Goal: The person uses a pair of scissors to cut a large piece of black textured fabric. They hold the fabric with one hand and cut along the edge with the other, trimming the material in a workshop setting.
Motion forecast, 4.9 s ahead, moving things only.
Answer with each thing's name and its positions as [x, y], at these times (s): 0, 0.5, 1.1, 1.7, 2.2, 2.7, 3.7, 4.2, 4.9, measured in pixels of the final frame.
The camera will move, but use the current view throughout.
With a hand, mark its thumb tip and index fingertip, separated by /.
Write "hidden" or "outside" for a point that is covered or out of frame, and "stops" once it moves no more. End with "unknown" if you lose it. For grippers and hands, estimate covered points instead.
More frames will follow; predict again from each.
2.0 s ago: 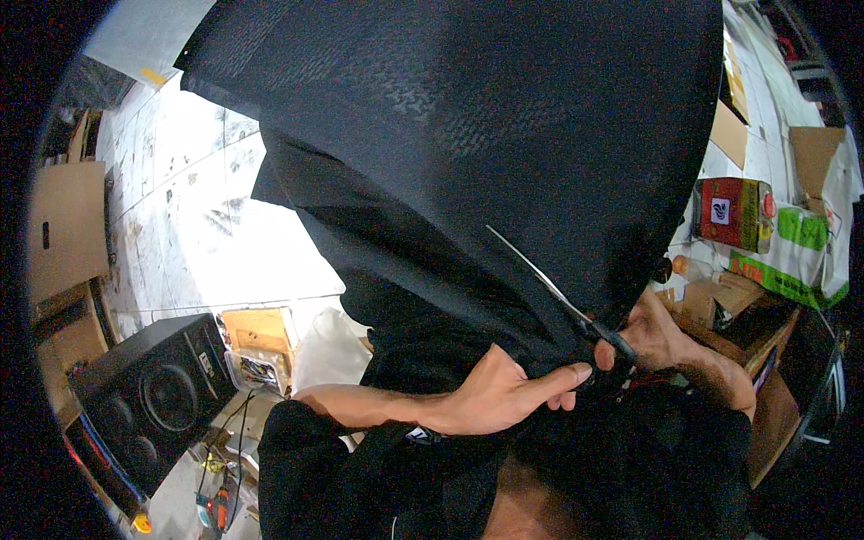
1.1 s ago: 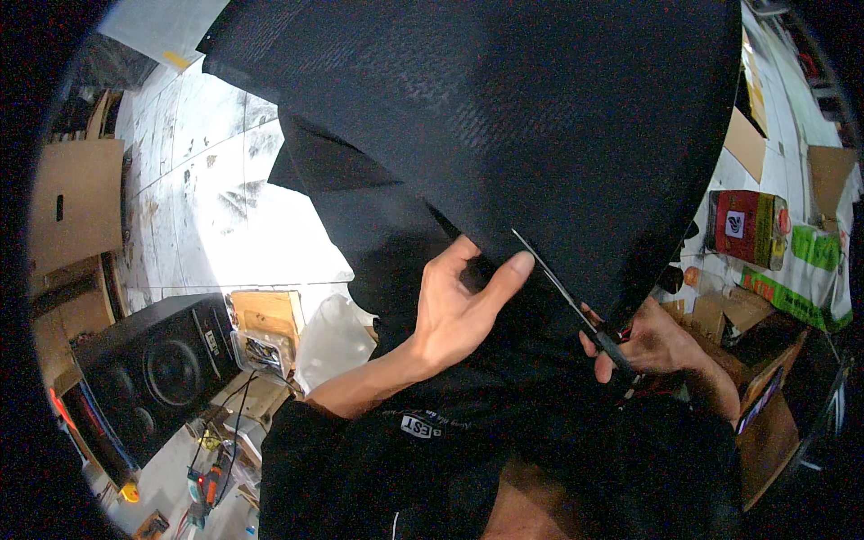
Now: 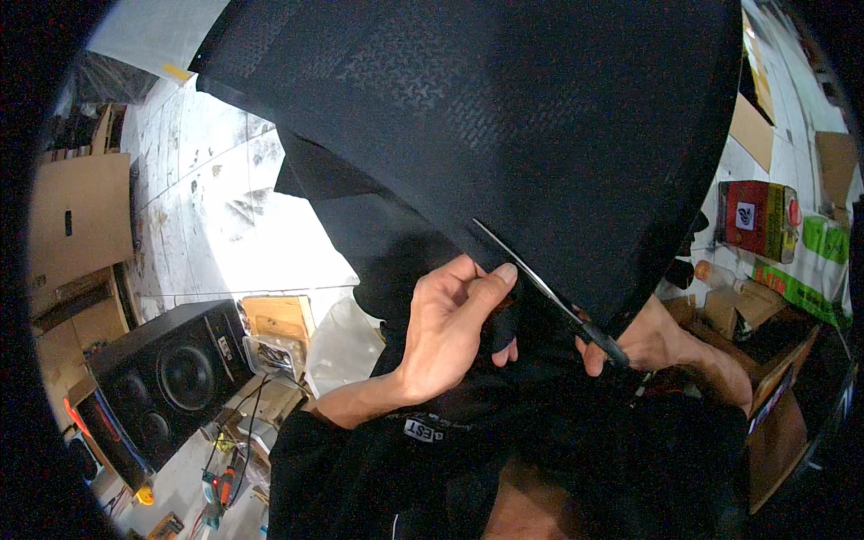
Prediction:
black-handled scissors: [563, 306] [549, 293] [537, 288] [525, 275] [622, 382] [568, 327] [588, 360] [575, 310] [518, 267]
large black fabric-covered panel: [510, 128] [511, 120] [504, 120] [501, 108] [498, 113] [476, 98] [481, 119] [492, 119] [504, 107]
left hand: [509, 266]/[509, 294] [507, 266]/[507, 295] [505, 276]/[498, 311] [501, 279]/[506, 295] [487, 304]/[477, 314] [404, 219]/[388, 197] [457, 320]/[454, 326] [480, 237]/[477, 248] [469, 241]/[473, 261]
right hand: [574, 365]/[586, 339] [561, 352]/[568, 338] [547, 338]/[542, 327] [548, 323]/[536, 322] [649, 423]/[635, 372] [602, 373]/[624, 305] [595, 410]/[588, 358] [597, 344]/[578, 322] [540, 299]/[514, 278]

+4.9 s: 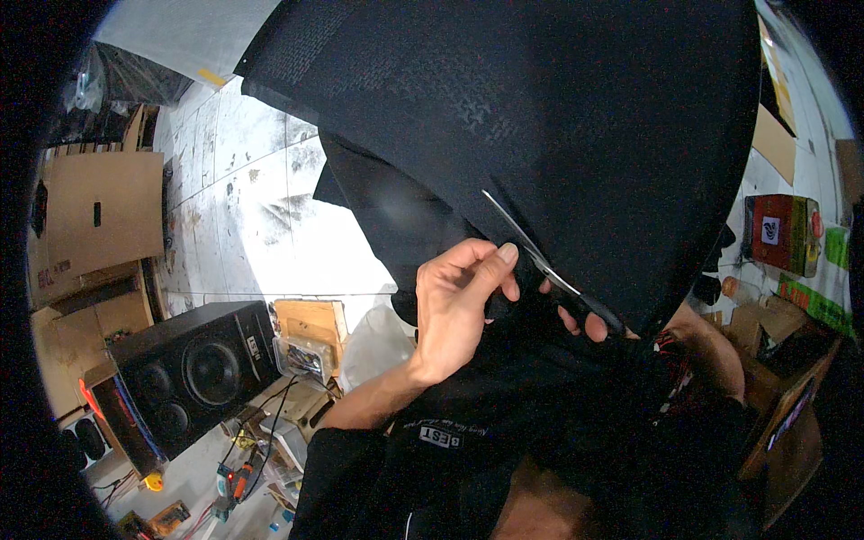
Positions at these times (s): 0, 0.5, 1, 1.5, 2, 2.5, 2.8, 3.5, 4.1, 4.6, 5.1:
black-handled scissors: [553, 277] [548, 272] [544, 272] [542, 267] [541, 264] [536, 260] [531, 255] [779, 260] [797, 128] [745, 187] [691, 203]
large black fabric-covered panel: [540, 124] [535, 121] [536, 122] [537, 120] [538, 121] [533, 118] [530, 115] [537, 61] [551, 19] [559, 34] [606, 31]
left hand: [508, 252]/[511, 271] [505, 254]/[508, 270] [504, 254]/[507, 270] [507, 253]/[509, 272] [508, 256]/[510, 275] [508, 259]/[509, 281] [510, 260]/[511, 281] [503, 211]/[497, 236] [617, 173]/[608, 214] [609, 243]/[593, 238] [648, 82]/[643, 60]
right hand: [574, 307]/[549, 288] [574, 332]/[544, 288] [593, 328]/[541, 291] [581, 310]/[537, 285] [564, 292]/[545, 294] [558, 300]/[536, 277] [552, 312]/[529, 284] [727, 257]/[734, 234] [760, 114]/[772, 115] [758, 217]/[783, 172] [715, 250]/[738, 196]

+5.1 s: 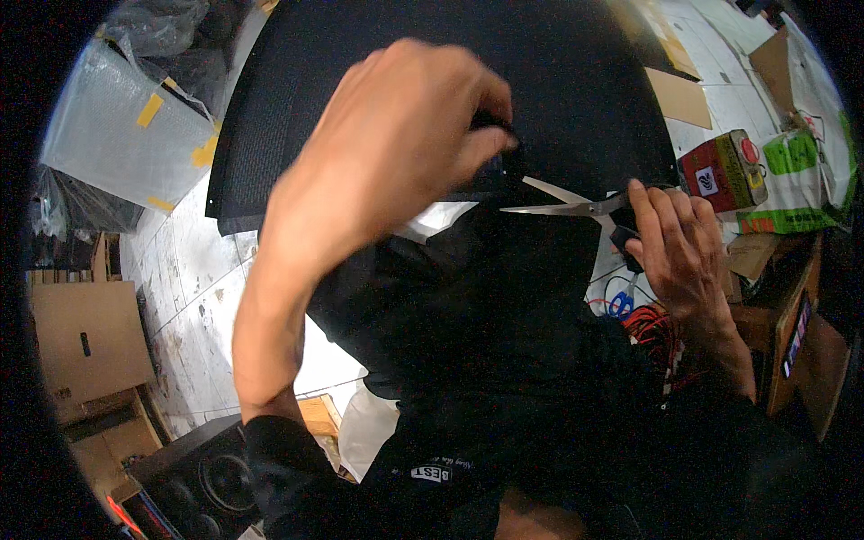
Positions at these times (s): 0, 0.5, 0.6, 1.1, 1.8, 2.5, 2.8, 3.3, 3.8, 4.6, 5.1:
black-handled scissors: [594, 209] [571, 206] [568, 206] [634, 232] [659, 212] [626, 200] [638, 196] [627, 196] [622, 219] [601, 219] [620, 233]
large black fabric-covered panel: [473, 81] [474, 120] [474, 123] [432, 97] [432, 97] [432, 97] [432, 97] [432, 97] [432, 97] [462, 99] [475, 99]
black fabric strip: hidden [374, 204] [373, 210] [448, 216] [411, 320] [356, 305] [360, 297] [196, 274] [250, 196] [439, 44] [439, 44]
left hand: [490, 131]/[482, 112] [537, 115]/[529, 105] [524, 120]/[518, 107] [414, 248]/[416, 190] [374, 397]/[354, 375] [331, 329]/[308, 311] [329, 319]/[342, 310] [149, 255]/[144, 240] unknown
right hand: [637, 241]/[637, 182] [609, 236]/[610, 191] [609, 237]/[609, 194] [674, 268]/[679, 211] [659, 256]/[677, 205] [643, 257]/[650, 205] [650, 253]/[653, 201] [627, 247]/[641, 182] [641, 271]/[650, 211] [642, 256]/[636, 203] [658, 279]/[661, 218]

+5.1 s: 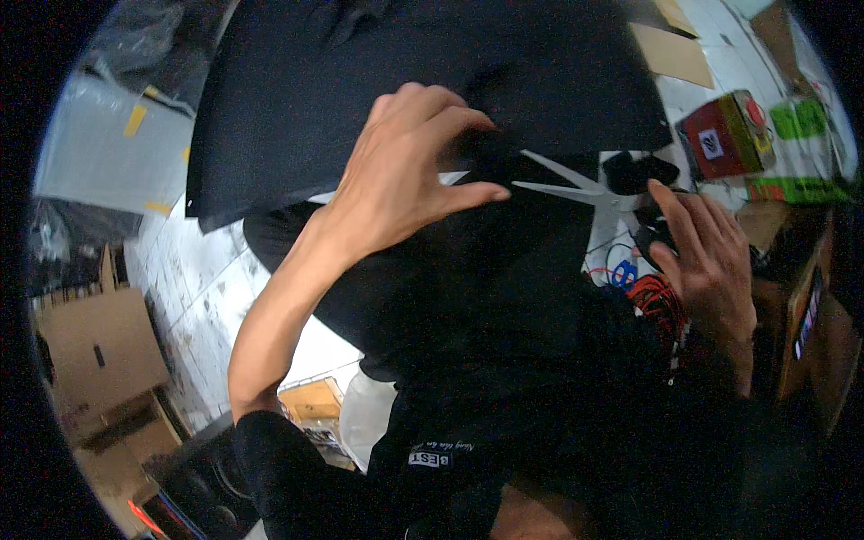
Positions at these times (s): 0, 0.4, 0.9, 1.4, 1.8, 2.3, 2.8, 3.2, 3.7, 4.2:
black-handled scissors: [610, 200] [614, 203] [567, 180] [560, 168] [561, 164] [552, 161] [554, 162] [624, 201] [714, 93] [675, 65]
large black fabric-covered panel: [432, 65] [431, 62] [427, 69] [411, 79] [399, 80] [386, 92] [381, 98] [381, 89] [381, 89] [387, 80]
left hand: [481, 180]/[487, 121] [477, 139]/[497, 119] [512, 133]/[532, 119] [531, 131]/[542, 119] [544, 130]/[555, 119] [549, 136]/[563, 126] [549, 133]/[564, 123] [522, 97]/[533, 87] [449, 182]/[438, 142] [425, 191]/[435, 172]
right hand: [656, 250]/[656, 182] [654, 252]/[647, 186] [611, 222]/[600, 159] [600, 208]/[594, 164] [605, 206]/[605, 168] [592, 191]/[590, 160] [594, 189]/[592, 161] [646, 238]/[658, 214] [698, 111]/[701, 88] [669, 103]/[666, 78]

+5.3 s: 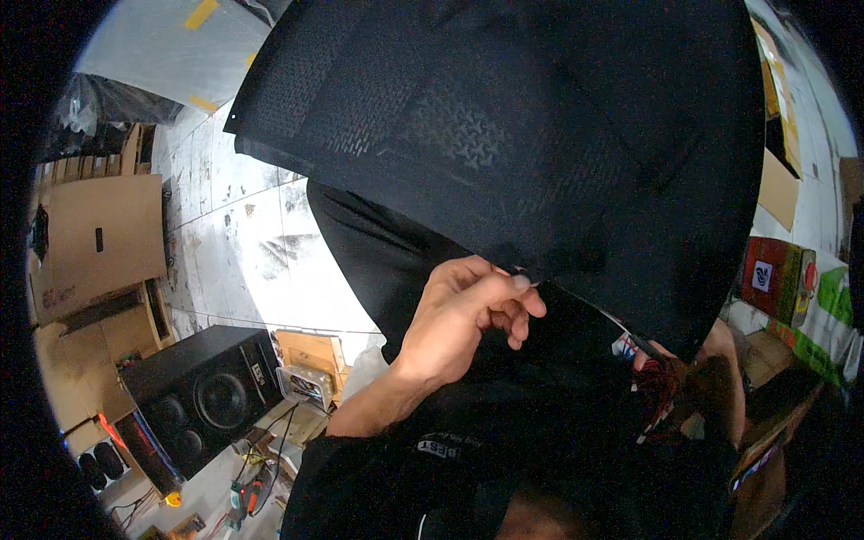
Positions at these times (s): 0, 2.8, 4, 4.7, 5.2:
black-handled scissors: [629, 333] [569, 293] [553, 281] [548, 275] [610, 356]
large black fabric-covered panel: [520, 135] hidden [511, 121] [503, 120] [502, 122]
right hand: [641, 378]/[626, 350] [616, 271]/[588, 299] [592, 270]/[569, 289] [570, 281]/[548, 285] [616, 383]/[598, 352]

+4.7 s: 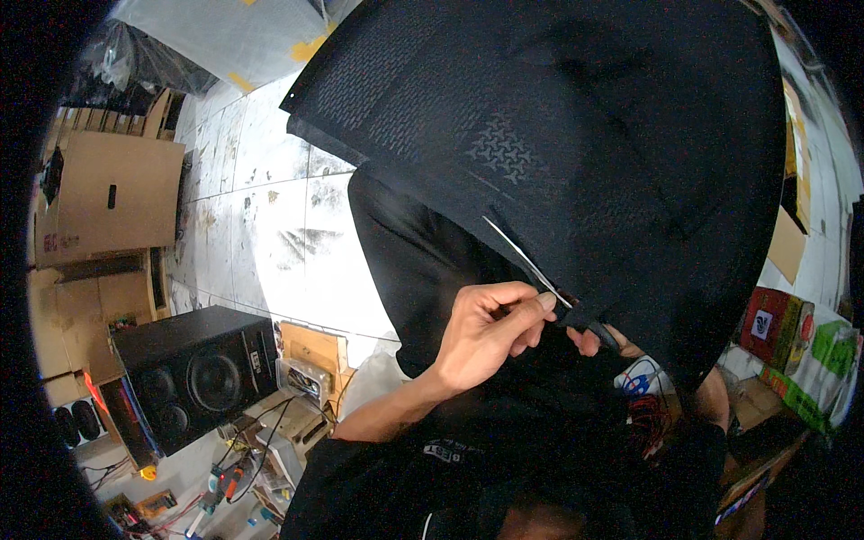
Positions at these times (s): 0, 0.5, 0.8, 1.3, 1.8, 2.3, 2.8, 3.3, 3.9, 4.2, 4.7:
black-handled scissors: [564, 302] [617, 382] [643, 460] [566, 389] [604, 324] [662, 340] [739, 357] [748, 348] [641, 352] [628, 338] [617, 309]
large black fabric-covered panel: [560, 155] [560, 157] [559, 154] [573, 149] [570, 146] [573, 140] [586, 149] [616, 164] [585, 162] [573, 154] [568, 151]
left hand: [545, 297]/[546, 323] [531, 312]/[532, 317] [495, 277]/[500, 268] [521, 247]/[519, 231] [531, 233]/[529, 217] [535, 279]/[581, 241] [616, 294]/[616, 259] [618, 232]/[624, 213] [518, 276]/[533, 212] [513, 260]/[518, 243] [524, 232]/[525, 221]
right hand: [586, 310]/[562, 312] [621, 407]/[605, 379] [658, 485]/[639, 446] [598, 421]/[600, 373] [615, 366]/[638, 323] [644, 388]/[682, 343] [730, 384]/[747, 336] [706, 382]/[748, 340] [658, 394]/[687, 350] [658, 383]/[670, 332] [638, 363]/[653, 309]

